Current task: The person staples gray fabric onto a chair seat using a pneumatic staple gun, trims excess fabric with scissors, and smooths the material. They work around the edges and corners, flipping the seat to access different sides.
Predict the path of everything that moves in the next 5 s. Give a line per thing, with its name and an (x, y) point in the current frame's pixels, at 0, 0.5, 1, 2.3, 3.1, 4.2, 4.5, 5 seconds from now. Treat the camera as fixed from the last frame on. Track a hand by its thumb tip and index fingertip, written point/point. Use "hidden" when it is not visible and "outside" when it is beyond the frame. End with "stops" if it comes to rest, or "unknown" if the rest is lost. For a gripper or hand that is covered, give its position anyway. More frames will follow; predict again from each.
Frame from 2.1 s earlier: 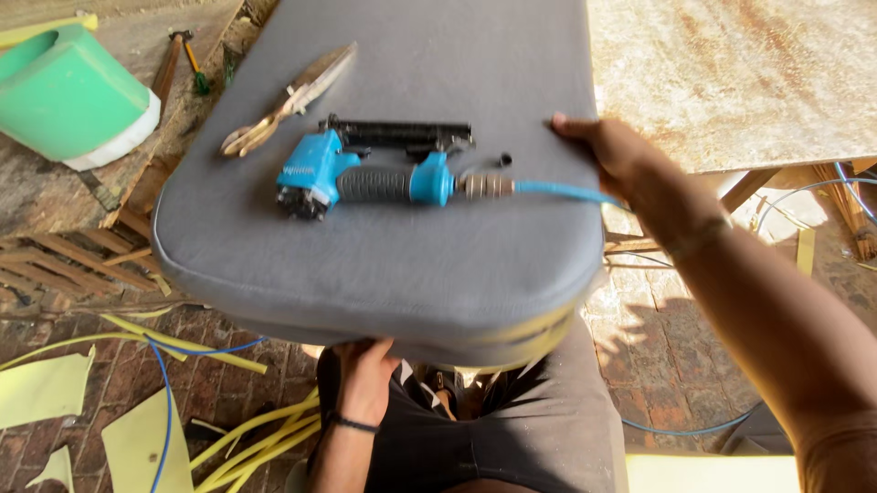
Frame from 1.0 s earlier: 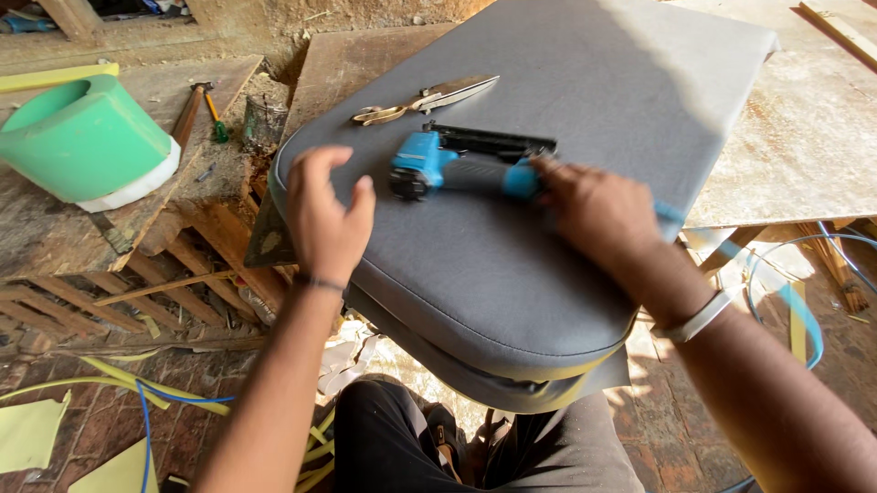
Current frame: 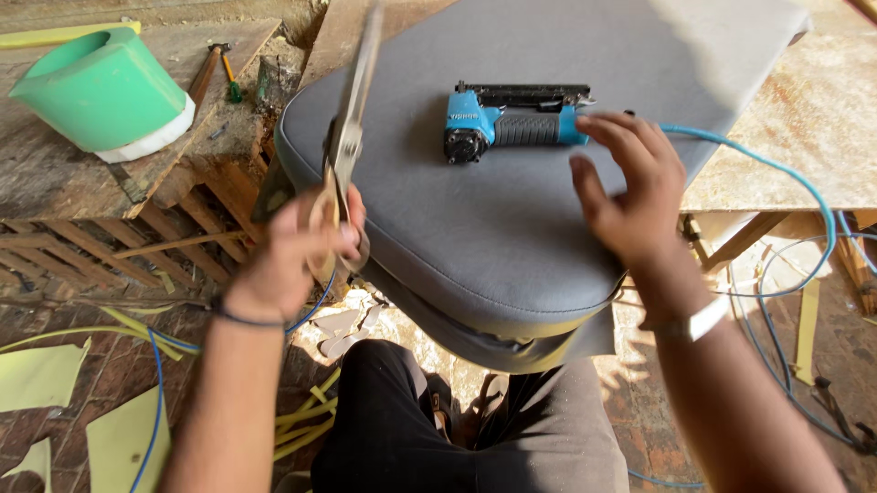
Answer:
large metal scissors: (343, 151) (453, 403) (675, 399) (735, 335) (700, 330) (723, 343) (703, 343) (642, 377)
left hand: (339, 236)/(349, 218) (505, 434)/(486, 460) (640, 426)/(651, 377) (617, 359)/(613, 367) (622, 391)/(612, 400) (616, 399)/(600, 410) (624, 413)/(608, 426) (609, 454)/(585, 446)
right hand: (583, 163)/(581, 132) (526, 473)/(498, 445) (696, 483)/(703, 471) (809, 383)/(822, 359) (775, 369)/(788, 350) (808, 395)/(809, 368) (779, 392)/(785, 369) (704, 432)/(720, 424)

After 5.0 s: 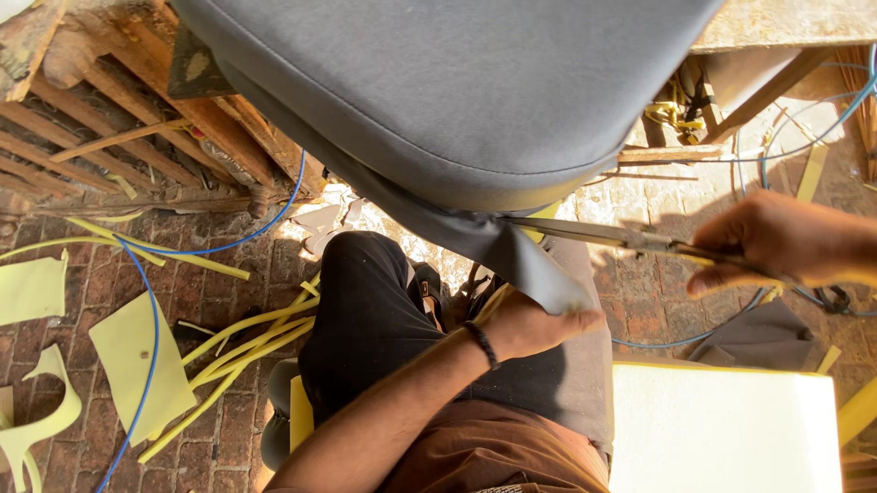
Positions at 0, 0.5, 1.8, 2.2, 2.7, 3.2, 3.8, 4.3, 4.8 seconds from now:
large metal scissors: (640, 241) (661, 262) (629, 282) (565, 272) (444, 210) (407, 191) (376, 176) (291, 143) (235, 97)
left hand: (596, 320)/(571, 313) (496, 248)/(499, 271) (486, 268)/(482, 294) (485, 276)/(467, 303) (468, 297)/(463, 310) (324, 176)/(350, 177) (318, 176)/(333, 184) (310, 201)/(325, 208) (305, 211)/(319, 228)
right hand: (699, 292)/(718, 284) (700, 318)/(741, 311) (669, 355)/(698, 355) (586, 343)/(628, 349) (448, 262)/(498, 289) (400, 244)/(443, 261) (373, 233)/(420, 258) (285, 188)/(335, 210) (228, 132)/(275, 157)

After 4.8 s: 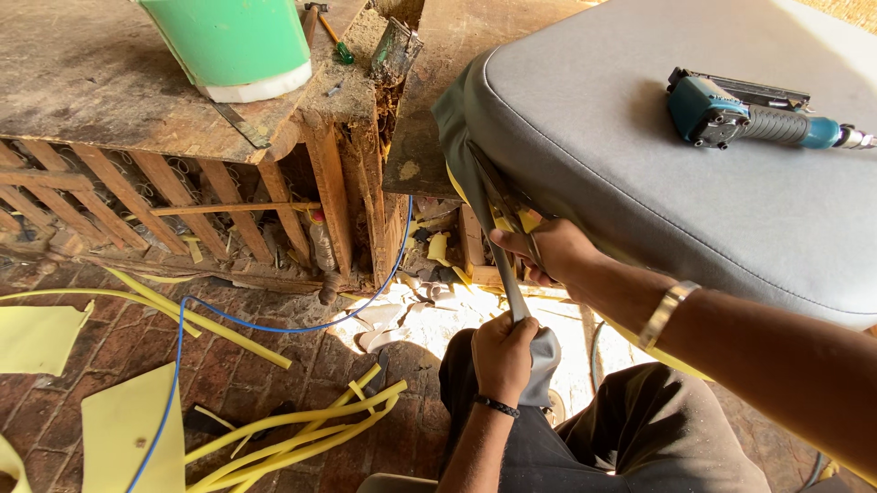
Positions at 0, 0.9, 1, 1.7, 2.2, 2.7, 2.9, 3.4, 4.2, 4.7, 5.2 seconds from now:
large metal scissors: (510, 212) (592, 401) (590, 406) (594, 403) (599, 393) (596, 401) (597, 397) (572, 322) (558, 310) stops
left hand: (533, 317)/(536, 334) (530, 219)/(531, 218) (526, 212)/(530, 213) (505, 217)/(517, 213) (511, 215)/(519, 212) (520, 212)/(521, 215) (523, 208)/(523, 212) (522, 243)/(525, 230) (546, 249)/(544, 238) (542, 260)/(540, 251) (527, 245)/(532, 239)
right hand: (492, 237)/(526, 265) (596, 454)/(611, 472) (596, 458)/(611, 476) (599, 460)/(620, 478) (606, 450)/(613, 467) (603, 461)/(620, 478) (602, 452)/(615, 469) (566, 366)/(572, 387) (543, 349)/(559, 363) (541, 338)/(562, 349) (547, 351)/(556, 368)

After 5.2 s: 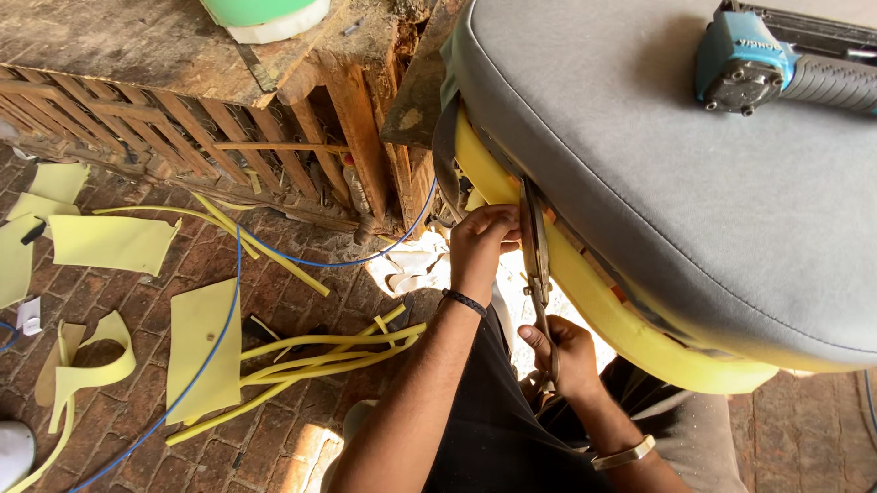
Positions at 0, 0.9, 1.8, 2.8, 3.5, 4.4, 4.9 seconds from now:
blue pneumatic staple gun: (798, 66) (798, 66) (798, 66) (798, 66) (798, 66) (798, 66) (799, 139)
large metal scissors: (537, 285) (548, 274) (699, 157) (714, 136) (739, 137) outside outside
left hand: (507, 216)/(515, 209) (499, 246)/(508, 240) (521, 180)/(522, 183) (503, 209)/(503, 204) (519, 306)/(523, 298) (559, 302)/(564, 287) (766, 445)/(773, 419)
right hand: (519, 328)/(531, 345) (532, 312)/(547, 319) (729, 241)/(765, 248) (724, 212)/(764, 194) (733, 217)/(769, 203) (817, 54)/(853, 30) (768, 182)/(820, 83)

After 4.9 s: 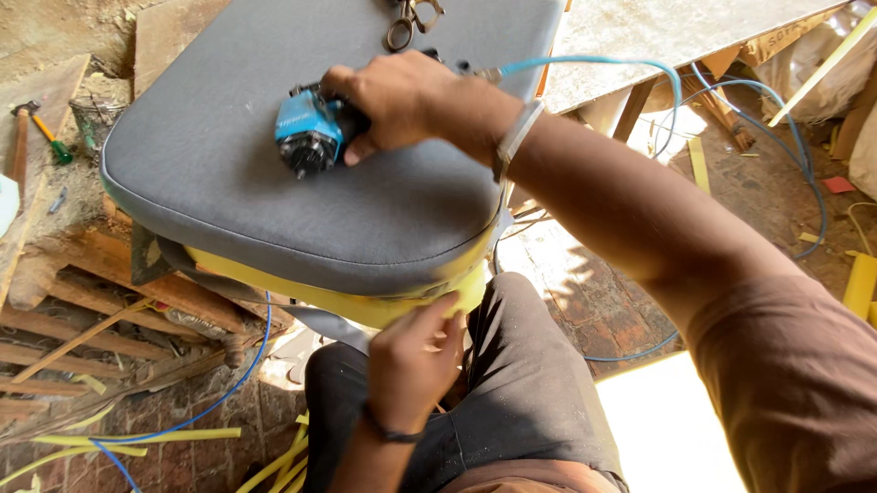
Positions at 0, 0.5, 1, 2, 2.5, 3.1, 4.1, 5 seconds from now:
gray upholstered chair seat: (336, 116) (336, 116) (336, 116) (336, 116) (336, 116) (336, 116) (358, 90) (387, 72)
blue pneumatic staple gun: (349, 116) (598, 170) (548, 243) (570, 225) (572, 210) (371, 121) outside outside
left hand: (460, 316)/(454, 296) (483, 247)/(481, 227) (487, 257)/(485, 258) (492, 263)/(487, 266) (482, 279)/(481, 280) (410, 326)/(409, 322) (204, 55)/(173, 76) (243, 163)/(225, 202)
right hand: (356, 151)/(331, 79) (565, 213)/(576, 206) (542, 274)/(541, 266) (554, 250)/(540, 231) (556, 236)/(558, 212) (362, 167)/(323, 114) (346, 261)/(347, 199) (599, 62)/(587, 70)

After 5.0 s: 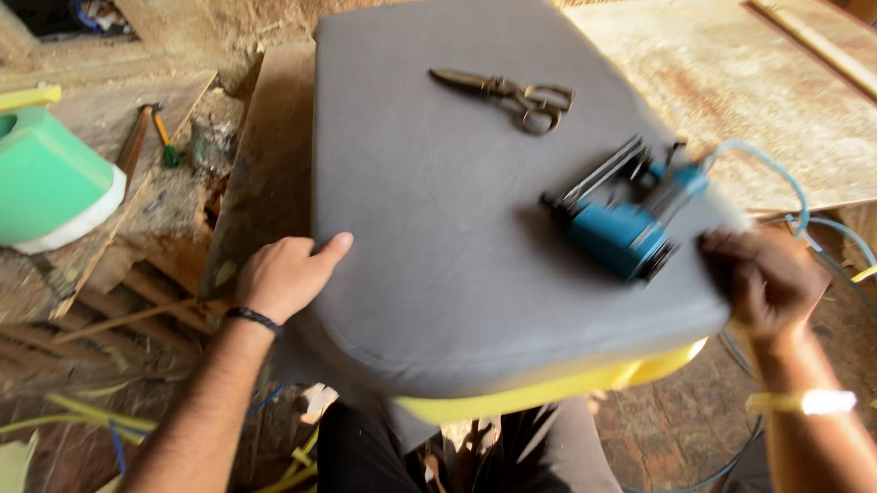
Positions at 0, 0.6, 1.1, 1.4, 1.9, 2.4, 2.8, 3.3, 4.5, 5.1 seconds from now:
gray upholstered chair seat: (500, 185) (531, 203) (515, 186) (517, 147) (540, 135) stops
blue pneumatic staple gun: (628, 212) (628, 212) (628, 212) (628, 212) (628, 212) (628, 212) (628, 212) (628, 212) (696, 97) (658, 222)
left hand: (343, 241)/(312, 267) (389, 370)/(363, 332) (387, 385)/(333, 326) (459, 401)/(412, 319) (535, 320)/(544, 317) (563, 290)/(560, 289) (546, 311)/(554, 310) (519, 304)/(532, 298) (523, 283)/(538, 286) (523, 289)/(543, 287)
right hand: (738, 252)/(716, 246) (653, 306)/(683, 270) (599, 345)/(541, 338) (602, 316)/(578, 312) (724, 275)/(721, 267) (601, 312)/(597, 298) (573, 329)/(561, 314) (568, 321)/(556, 302) (740, 120)/(723, 93) (691, 259)/(686, 191)

